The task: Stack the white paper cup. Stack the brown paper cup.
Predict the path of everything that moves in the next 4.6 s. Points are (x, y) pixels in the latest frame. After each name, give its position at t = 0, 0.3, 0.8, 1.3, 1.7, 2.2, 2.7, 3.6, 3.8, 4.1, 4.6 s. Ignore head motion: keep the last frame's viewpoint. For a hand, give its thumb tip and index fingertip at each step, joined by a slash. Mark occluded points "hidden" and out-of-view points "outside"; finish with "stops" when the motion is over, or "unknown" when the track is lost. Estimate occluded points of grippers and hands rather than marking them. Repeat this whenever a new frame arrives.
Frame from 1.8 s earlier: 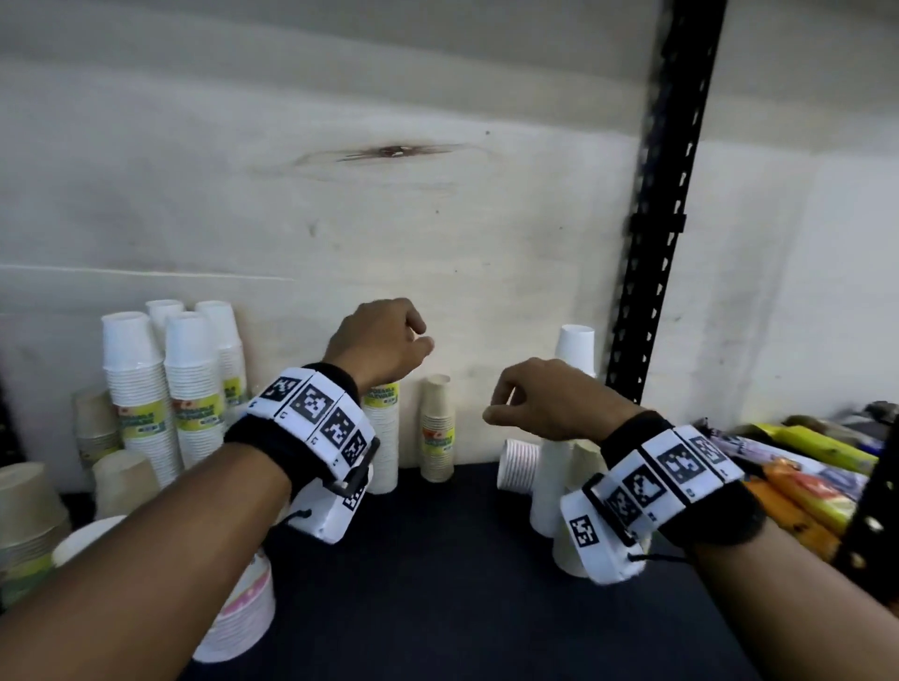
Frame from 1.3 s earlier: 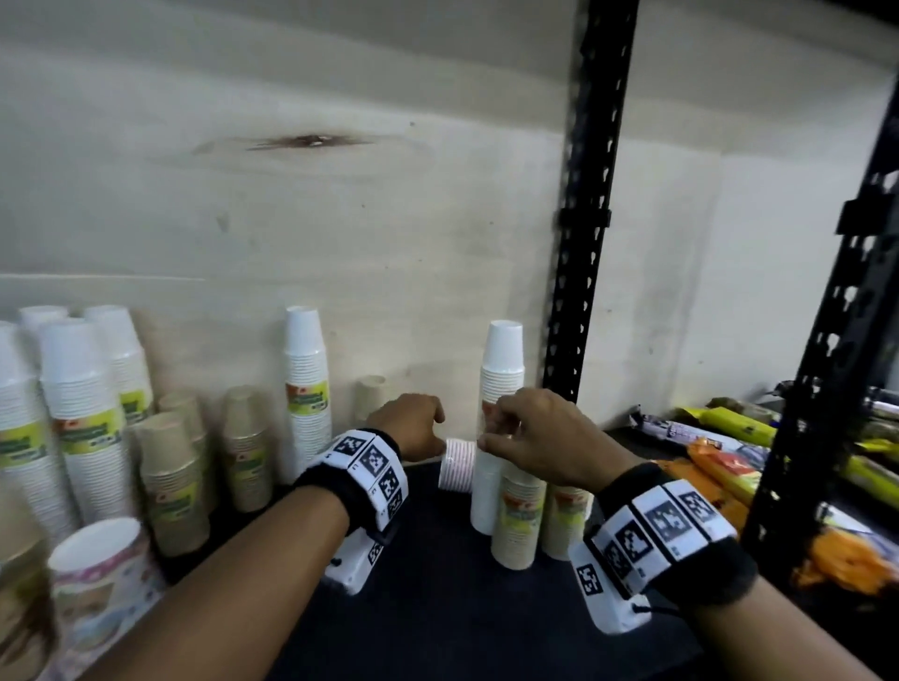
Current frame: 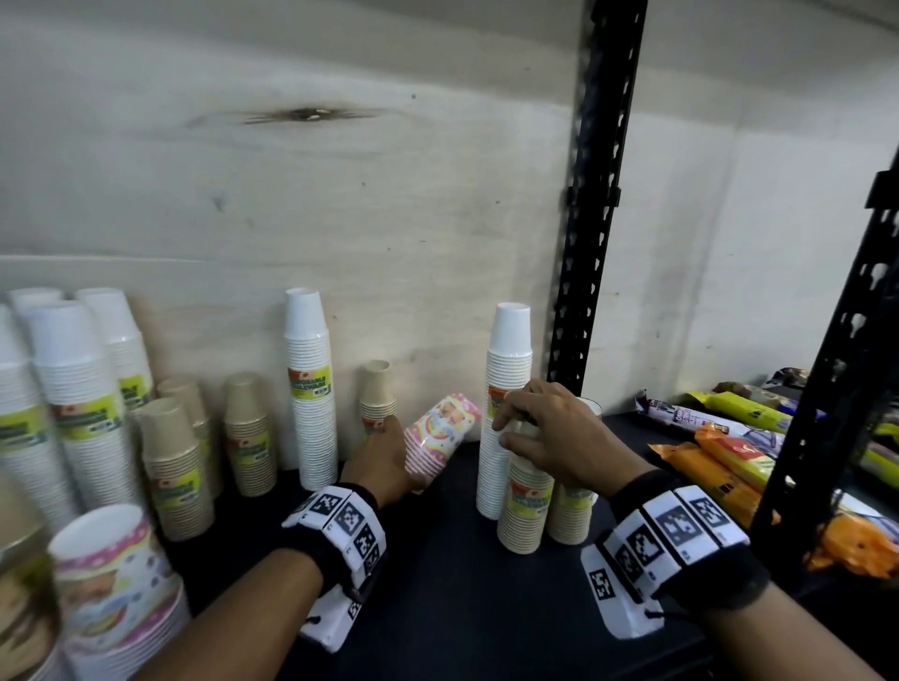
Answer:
tall white paper cup stack: (503, 410) (503, 410) (503, 410) (503, 410) (503, 410) (503, 410) (503, 410) (445, 395) (419, 398) (411, 399) (407, 398)
pink patterned cup stack: (437, 437) (395, 452) (402, 458) (382, 464) (318, 479) (311, 480) (313, 518) (313, 518) (313, 518) hidden hidden
brown paper cup stack: (527, 494) (524, 494) (523, 492) (506, 494) (407, 481) (383, 478) (390, 471) stops
brown paper cup stack: (572, 498) (572, 498) (572, 498) (572, 498) (572, 495) (573, 490) (574, 486) (514, 465) (477, 456) (464, 457) (465, 452)
brown cookie-patterned cup stack: (589, 413) (589, 413) (589, 413) (589, 413) (589, 413) (589, 413) (589, 413) (589, 413) (589, 413) (589, 413) (573, 462)
left hand: (427, 479)/(398, 436) (419, 499)/(374, 428) (421, 448)/(374, 383) (395, 445)/(377, 416) (333, 459)/(324, 434) (321, 439)/(302, 388) (468, 353)/(431, 334) (461, 356)/(437, 334) (432, 358)/(407, 334) (418, 360)/(395, 336) (414, 362)/(391, 344)
right hand: (500, 438)/(495, 424) (495, 439)/(490, 427) (495, 440)/(486, 426) (487, 448)/(480, 422) (391, 441)/(382, 418) (380, 442)/(365, 407) (528, 423)/(527, 397) (512, 430)/(502, 398) (477, 422)/(469, 393) (465, 421)/(454, 392) (544, 410)/(545, 391)

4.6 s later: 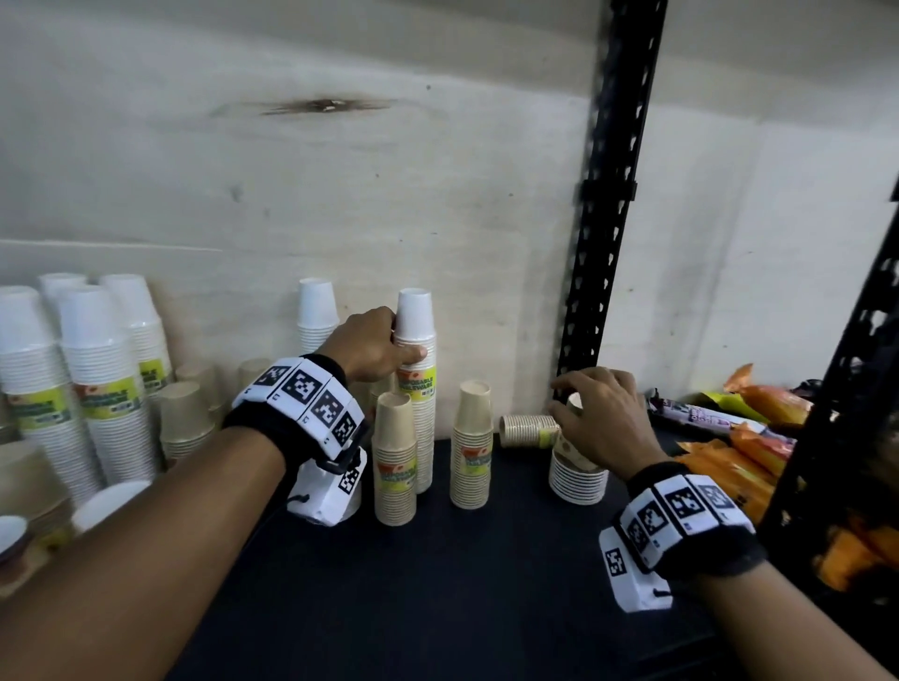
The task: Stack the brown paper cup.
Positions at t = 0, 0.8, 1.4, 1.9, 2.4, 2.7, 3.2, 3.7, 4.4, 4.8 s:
brown paper cup stack: (531, 431) (531, 431) (531, 431) (560, 428) (561, 436) (560, 433) (587, 415) (577, 421) stops
brown cookie-patterned cup stack: (579, 456) (528, 478) stops
left hand: (422, 353)/(400, 335) (421, 354)/(397, 338) (422, 353)/(400, 338) (422, 353)/(400, 336) (422, 353)/(400, 336) (422, 354)/(400, 335) (423, 354)/(402, 336) (423, 354)/(400, 335) (423, 354)/(399, 335) (426, 357)/(386, 318)
right hand: (551, 404)/(553, 386) (516, 446)/(513, 411) (564, 409)/(562, 394) (585, 451)/(580, 411) (585, 449)/(594, 427) (601, 458)/(598, 438) (613, 391)/(595, 370) (586, 390)/(581, 368) (575, 390)/(574, 368) (553, 371)/(572, 337)

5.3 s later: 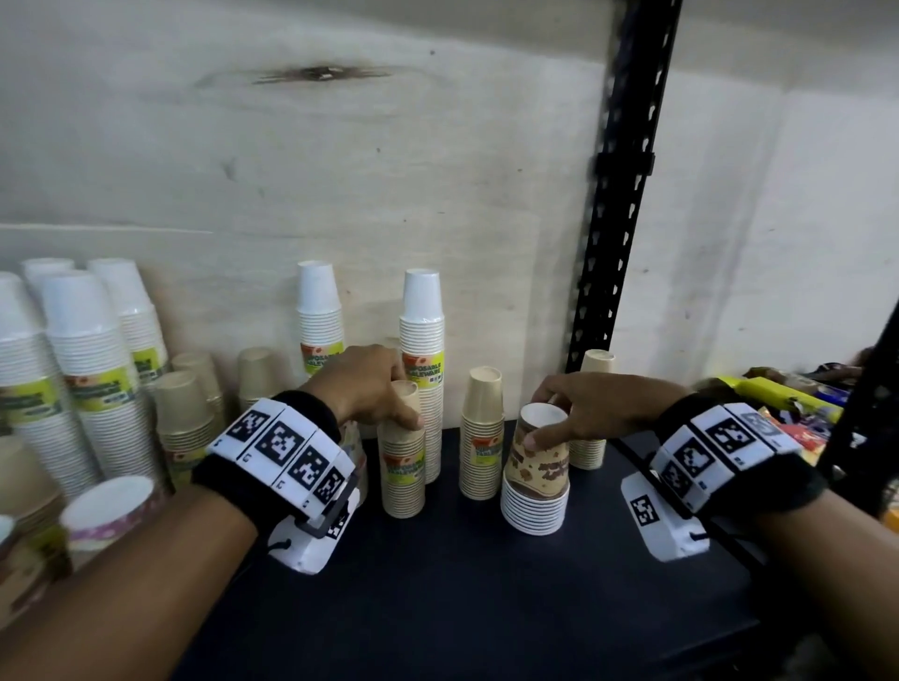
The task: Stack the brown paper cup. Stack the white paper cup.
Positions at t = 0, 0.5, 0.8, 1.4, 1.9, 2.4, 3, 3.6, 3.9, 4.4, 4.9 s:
brown paper cup stack: (402, 451) (515, 460) (524, 463) (529, 463) (499, 484) stops
brown cookie-patterned cup stack: (537, 469) (612, 458) (613, 465) (612, 465) (610, 489) stops
brown paper cup stack: (24, 494) (24, 494) (24, 494) (24, 494) (24, 494) (24, 494) (26, 498) (71, 447) (183, 435) (317, 485) (358, 481)
brown paper cup stack: (187, 430) (187, 430) (187, 430) (187, 430) (187, 430) (187, 430) (78, 449) (107, 422) (190, 417) (365, 466) (410, 465)
left hand: (428, 422)/(409, 392) (545, 436)/(514, 399) (559, 435)/(523, 399) (567, 434)/(524, 409) (471, 395)/(439, 372) (129, 374)/(95, 362) (36, 461)/(33, 427) (71, 388)/(58, 350) (188, 371)/(179, 340) (342, 430)/(327, 396) (398, 421)/(375, 393)
right hand: (524, 446)/(532, 414) (606, 431)/(610, 406) (608, 437)/(605, 408) (608, 443)/(601, 413) (532, 370)/(546, 356) (243, 383)/(255, 358) (175, 406)/(182, 377) (194, 365)/(199, 330) (258, 351)/(252, 310) (400, 409)/(388, 385) (439, 419)/(419, 388)

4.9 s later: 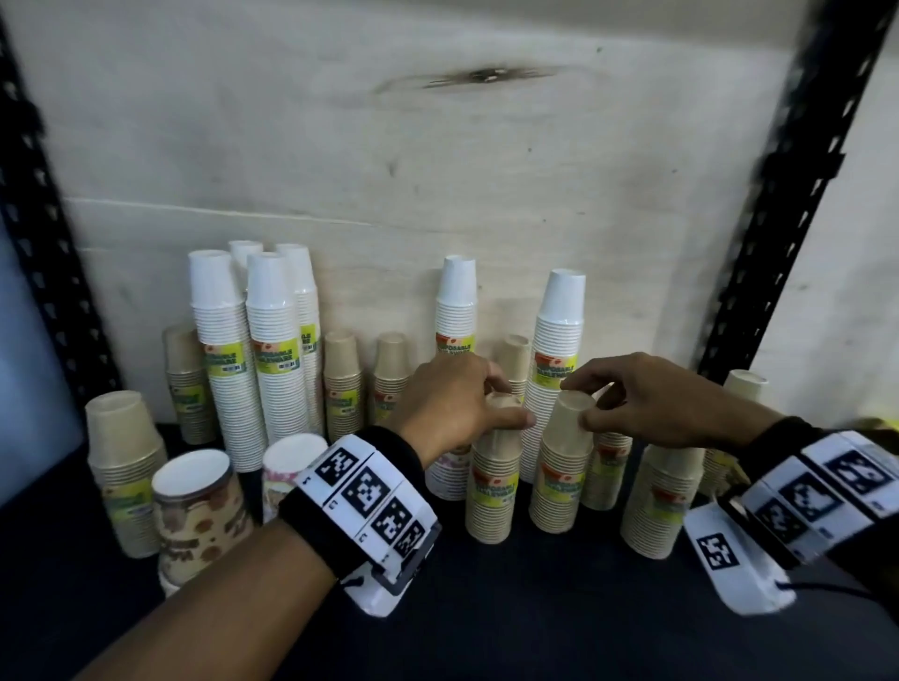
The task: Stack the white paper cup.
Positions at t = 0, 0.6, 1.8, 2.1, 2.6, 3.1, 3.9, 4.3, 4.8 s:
brown paper cup stack: (493, 470) (495, 434) stops
brown paper cup stack: (562, 463) (565, 436) stops
brown paper cup stack: (128, 473) (128, 473) (52, 476) outside outside (394, 667) (523, 545) (515, 530) (515, 524)
brown paper cup stack: (343, 386) (343, 386) (324, 395) (339, 400) (384, 497) (600, 602) (618, 549) (603, 531) (599, 530)
left hand: (544, 419)/(514, 388) (427, 377)/(405, 357) (124, 412)/(119, 380) (2, 425)/outside outside (433, 515)/(407, 459) (553, 532)/(499, 439) (519, 607)/(489, 525) (529, 600)/(494, 524)
right hand: (578, 422)/(556, 388) (505, 383)/(493, 364) (331, 353)/(336, 343) (345, 347)/(350, 341) (405, 402)/(404, 386) (587, 494)/(582, 472) (579, 527)/(618, 445) (559, 583)/(608, 529) (565, 583)/(600, 525)

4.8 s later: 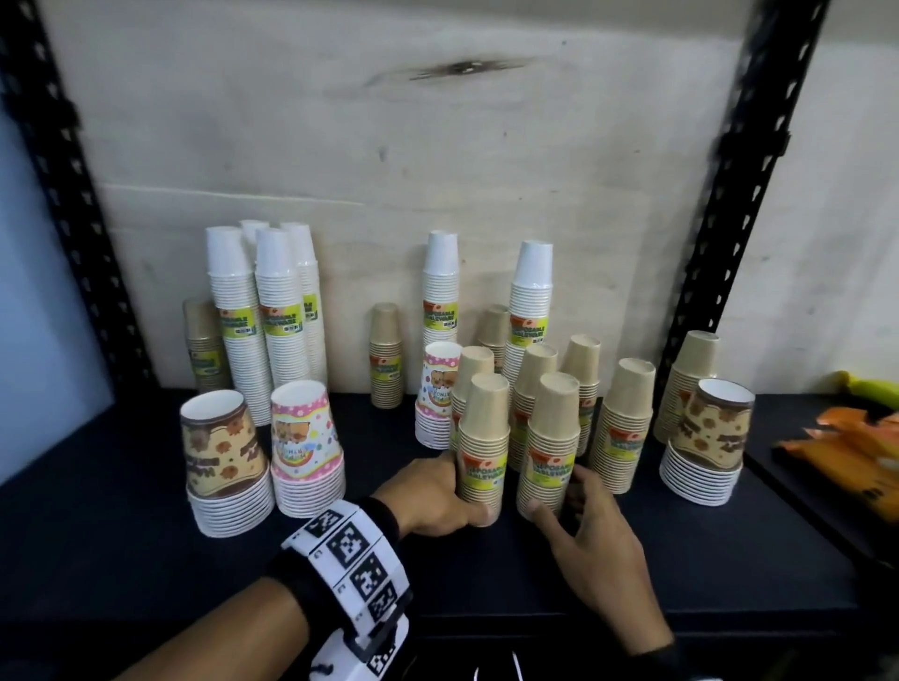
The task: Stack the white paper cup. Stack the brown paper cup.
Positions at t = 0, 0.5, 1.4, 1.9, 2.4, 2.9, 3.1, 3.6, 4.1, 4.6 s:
brown paper cup stack: (548, 447) (540, 441) (538, 438) (542, 391) stops
brown paper cup stack: (207, 348) (207, 348) (207, 348) (207, 348) (207, 348) (207, 348) (203, 351) (174, 356) (72, 340) (190, 325)
brown paper cup stack: (386, 355) (386, 355) (386, 355) (386, 355) (386, 355) (373, 360) (375, 361) (372, 360) (372, 369) (418, 375)
left hand: (496, 516)/(471, 463) (493, 511)/(467, 463) (478, 523)/(450, 475) (400, 479)/(390, 446) (172, 301)/(167, 311) (199, 317)/(201, 286) (196, 331)/(204, 290) (171, 333)/(170, 304) (63, 294)/(64, 248) (174, 244)/(180, 187)
right hand: (528, 504)/(562, 460) (523, 503)/(553, 477) (525, 504)/(554, 477) (443, 475)/(453, 467) (366, 324)/(366, 299) (367, 320)/(372, 308) (367, 320)/(372, 314) (366, 321)/(358, 306) (365, 304)/(361, 291) (416, 281)/(406, 268)

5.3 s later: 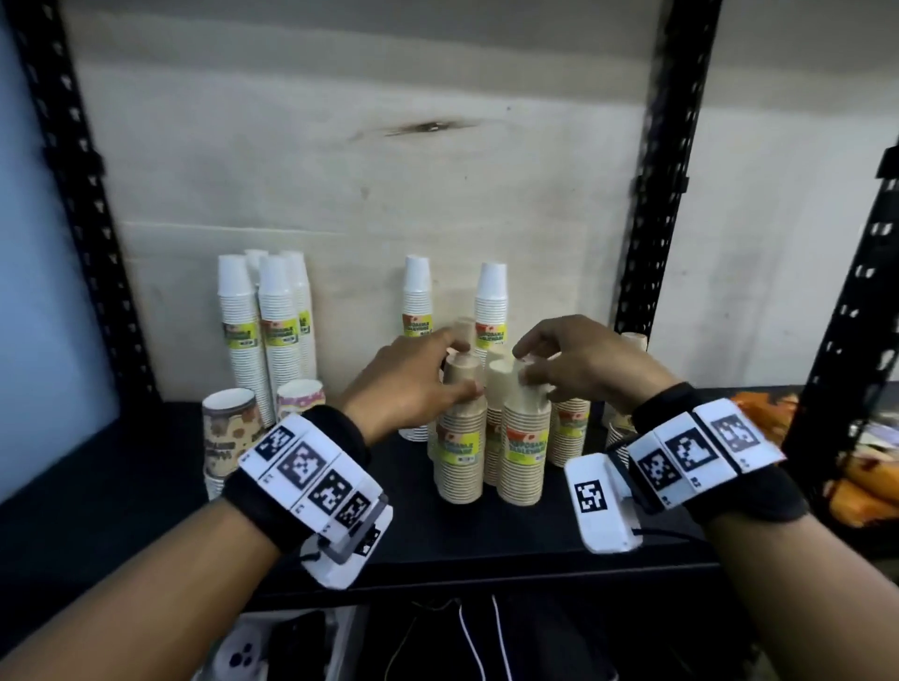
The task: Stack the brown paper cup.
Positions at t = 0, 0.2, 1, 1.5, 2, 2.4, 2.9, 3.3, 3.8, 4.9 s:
tall white paper cup stack: (417, 320) (417, 320) (417, 320) (417, 320) (417, 320) (418, 313) (398, 301) (359, 229) (276, 220) (218, 343)
tall white paper cup stack: (490, 334) (490, 334) (490, 334) (490, 334) (490, 334) (490, 333) (487, 311) (454, 236) (371, 230) (275, 350)
brown paper cup stack: (459, 430) (466, 440) (469, 451) (476, 445) (476, 445) (476, 445) (476, 445) (476, 445) (476, 445) hidden
brown paper cup stack: (524, 433) (515, 442) (515, 450) (524, 436) (524, 436) (524, 436) (524, 436) (524, 436) (524, 436) hidden
left hand: (482, 384)/(472, 346) (487, 397)/(472, 358) (502, 416)/(473, 375) (416, 324)/(395, 308) (426, 270)/(407, 244) (433, 286)/(424, 255) (411, 276)/(401, 236) (372, 197)/(356, 146) (292, 182)/(273, 119) (235, 311)/(223, 254)
right hand: (519, 375)/(512, 358) (511, 386)/(504, 367) (511, 399)/(505, 377) (492, 302)/(504, 299) (485, 263)/(496, 240) (472, 294)/(488, 267) (475, 277)/(492, 244) (444, 192)/(467, 152) (358, 179)/(383, 139) (247, 309)/(280, 261)

